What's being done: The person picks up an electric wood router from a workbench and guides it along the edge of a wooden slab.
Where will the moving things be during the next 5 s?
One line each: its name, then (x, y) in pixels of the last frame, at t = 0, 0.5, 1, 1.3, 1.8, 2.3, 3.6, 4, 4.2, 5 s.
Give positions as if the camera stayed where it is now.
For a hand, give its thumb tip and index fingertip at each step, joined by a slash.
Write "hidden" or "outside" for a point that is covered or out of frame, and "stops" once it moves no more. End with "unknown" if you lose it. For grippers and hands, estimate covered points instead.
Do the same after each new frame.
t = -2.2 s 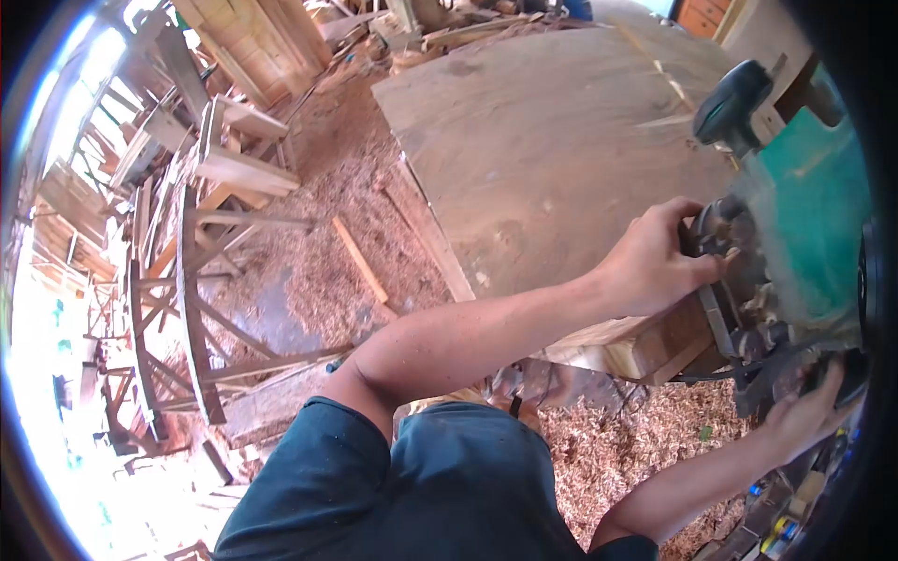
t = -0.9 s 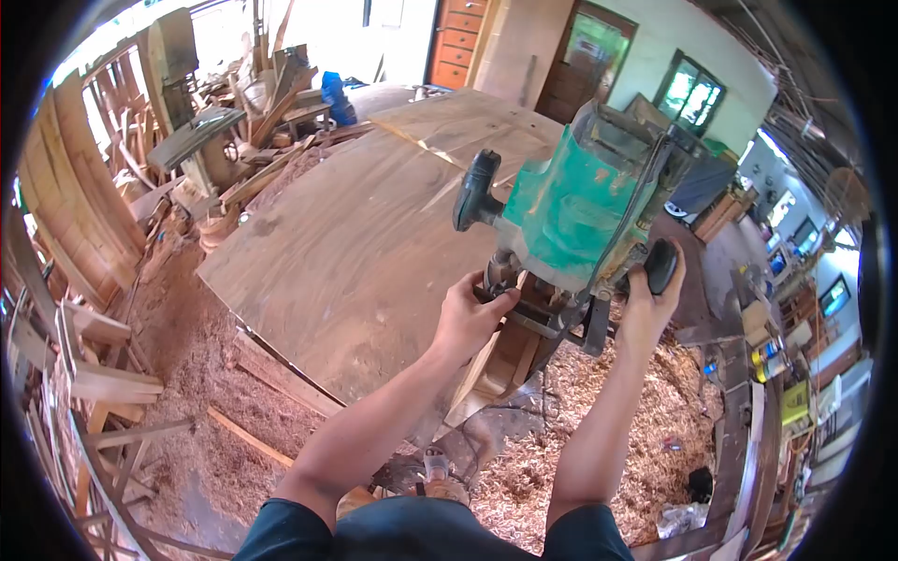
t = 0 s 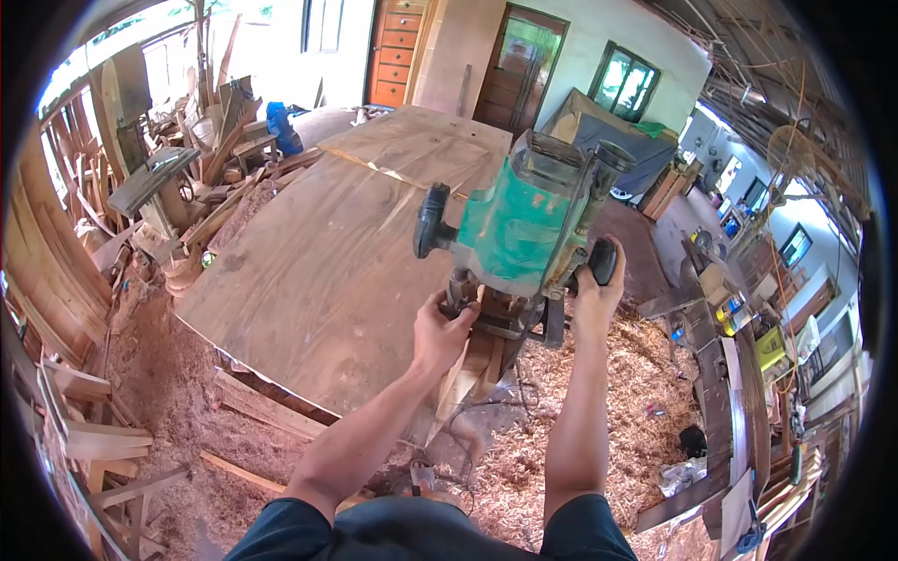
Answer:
green electric wood router: (519, 231) (519, 248) (516, 267) (515, 274) (516, 280) (519, 288) (518, 297) (518, 294) (518, 293) (521, 269)
left hand: (475, 305)/(461, 296) (469, 327)/(454, 314) (464, 342)/(449, 327) (463, 353)/(442, 337) (400, 324)/(388, 302) (426, 262)/(420, 278) (424, 270)/(419, 281) (427, 268)/(419, 281) (426, 268)/(416, 281) (441, 254)/(429, 263)
right hand: (584, 266)/(607, 237) (586, 287)/(614, 256) (587, 304)/(617, 271) (588, 314)/(617, 277) (590, 316)/(616, 280) (588, 321)/(617, 287) (592, 335)/(617, 299) (593, 335)/(617, 297) (593, 334)/(618, 296) (589, 308)/(614, 275)

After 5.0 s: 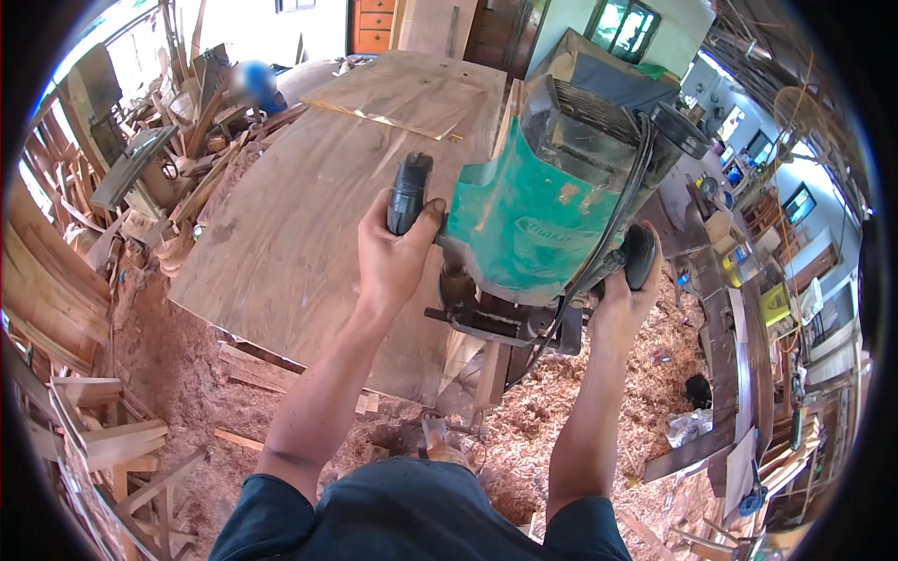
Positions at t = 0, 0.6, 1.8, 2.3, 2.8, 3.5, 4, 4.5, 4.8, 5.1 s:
green electric wood router: (536, 217) (532, 188) (533, 151) (529, 179) (530, 162) (531, 131) stops
left hand: (440, 203)/(426, 214) (452, 173)/(439, 180) (456, 146)/(449, 144) (448, 170)/(440, 169) (453, 151)/(444, 151) (462, 124)/(452, 126) stops
right hand: (613, 262)/(640, 225) (611, 226)/(635, 196) (601, 187)/(606, 185) (605, 216)/(610, 214) (601, 196)/(605, 193) (595, 159)/(594, 151) (606, 165)/(597, 149) (605, 167)/(594, 145) (604, 166)/(602, 154) (608, 162)/(606, 158)

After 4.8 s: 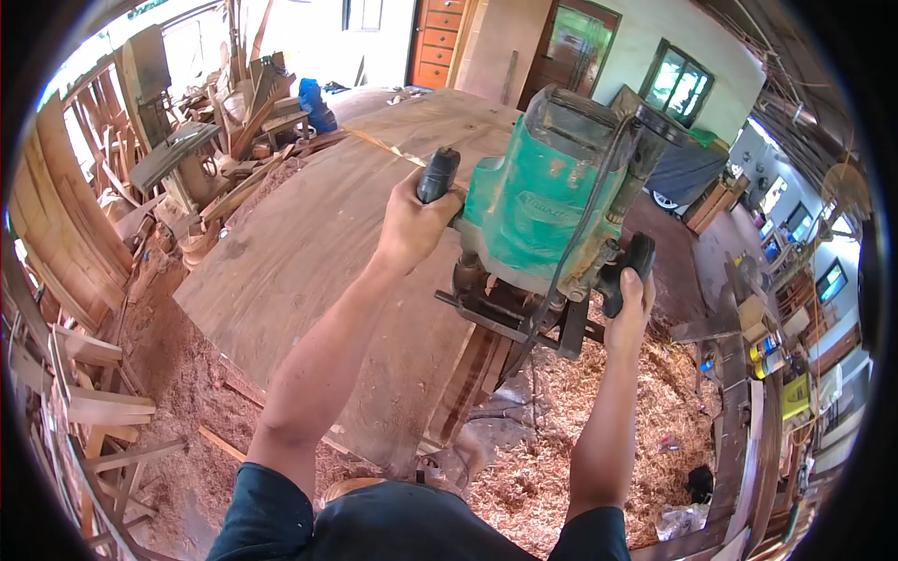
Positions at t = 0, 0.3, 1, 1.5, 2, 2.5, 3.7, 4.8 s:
green electric wood router: (542, 213) (541, 213) (545, 214) (545, 215) (547, 214) (538, 213) (540, 212) (566, 228)
left hand: (456, 195)/(451, 195) (459, 194)/(448, 196) (459, 196)/(449, 194) (459, 195)/(450, 189) (459, 194)/(452, 187) (457, 193)/(455, 190) (459, 186)/(456, 189) (489, 205)/(478, 205)
right hand: (628, 267)/(632, 245) (634, 265)/(635, 254) (633, 266)/(636, 263) (635, 266)/(628, 269) (635, 267)/(634, 265) (663, 286)/(635, 268) (638, 278)/(629, 260) (660, 279)/(654, 274)

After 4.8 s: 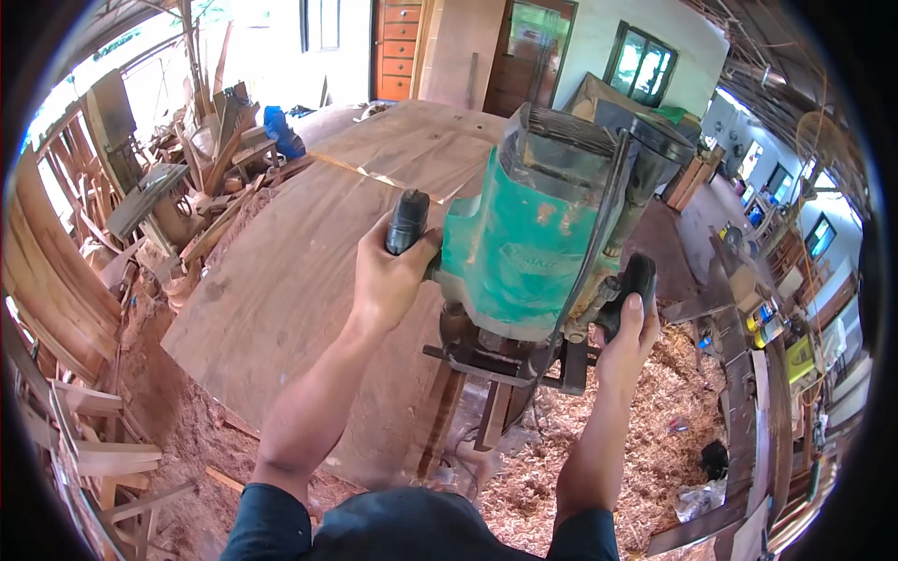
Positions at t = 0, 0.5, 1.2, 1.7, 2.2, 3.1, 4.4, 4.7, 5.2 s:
left hand: (438, 235)/(427, 235) (436, 237)/(432, 224) (429, 240)/(437, 214) (431, 238)/(434, 224) (436, 238)/(427, 225) stops
right hand: (636, 288)/(631, 279) (633, 302)/(630, 282) (645, 280)/(603, 283) (704, 205)/(679, 194) (644, 141)/(658, 144) (668, 147)/(668, 131) (653, 137)/(655, 140) (673, 145)/(654, 124) (663, 148)/(661, 125)

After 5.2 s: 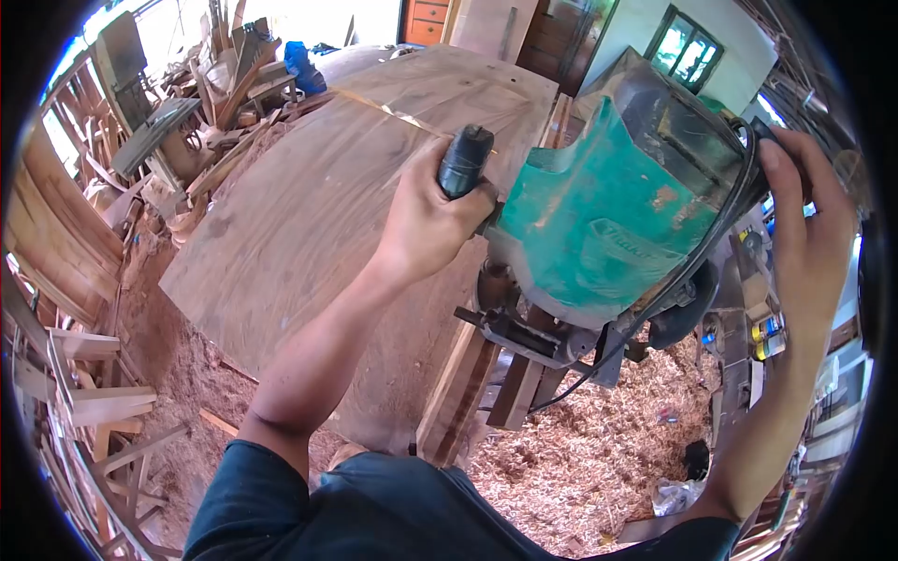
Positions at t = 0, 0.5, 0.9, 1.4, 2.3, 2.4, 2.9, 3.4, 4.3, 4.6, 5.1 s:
green electric wood router: (606, 224) (612, 225) (615, 223) (597, 224) (612, 227) (620, 225) (590, 215) (584, 216) (605, 231) (595, 199) (560, 189)
left hand: (492, 184)/(480, 176) (495, 187)/(487, 170) (493, 187)/(486, 172) (491, 185)/(478, 172) (494, 189)/(486, 172) (493, 188)/(486, 174) (492, 186)/(496, 169) (488, 184)/(491, 175) (495, 190)/(485, 178) (484, 165)/(476, 153) (455, 164)/(449, 149)
right hand: (773, 152)/(765, 126) (779, 140)/(766, 136) (778, 151)/(761, 140) (772, 140)/(760, 125) (790, 143)/(755, 151) (813, 161)/(768, 149) (709, 294)/(678, 283) (696, 309)/(674, 292) (691, 291)/(680, 282) (706, 256)/(682, 259) (682, 238)/(663, 246)

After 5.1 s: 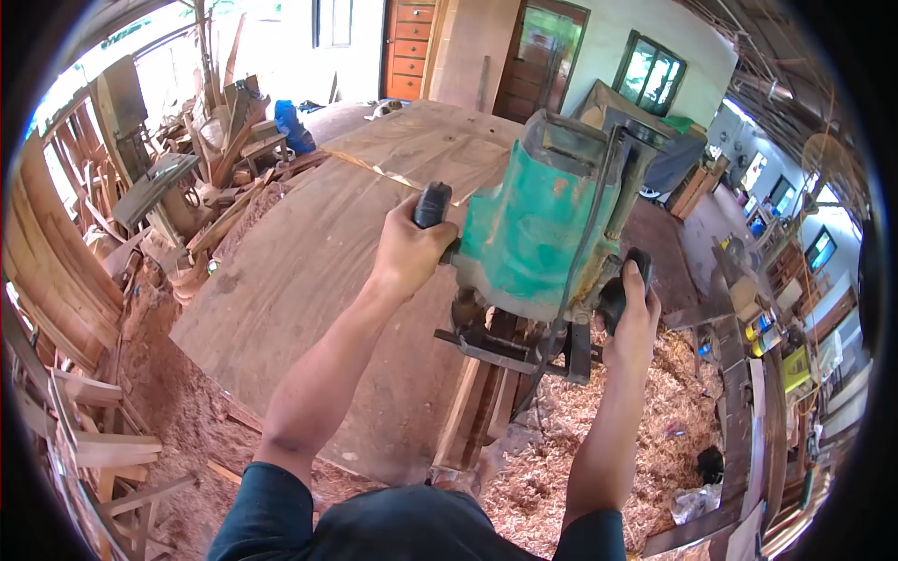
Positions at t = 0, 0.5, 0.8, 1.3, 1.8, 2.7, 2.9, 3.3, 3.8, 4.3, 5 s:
left hand: (452, 227)/(446, 214) (456, 228)/(450, 218) (455, 228)/(450, 218) (450, 233)/(444, 223) (448, 234)/(444, 223) (451, 235)/(439, 231) (451, 235)/(440, 228) (451, 233)/(442, 227) (457, 234)/(447, 229) (458, 240)/(448, 240) (457, 235)/(447, 231)
right hand: (632, 260)/(623, 269) (640, 260)/(613, 261) (632, 264)/(612, 265) (623, 274)/(621, 266) (621, 281)/(618, 279) (619, 288)/(618, 287) stops

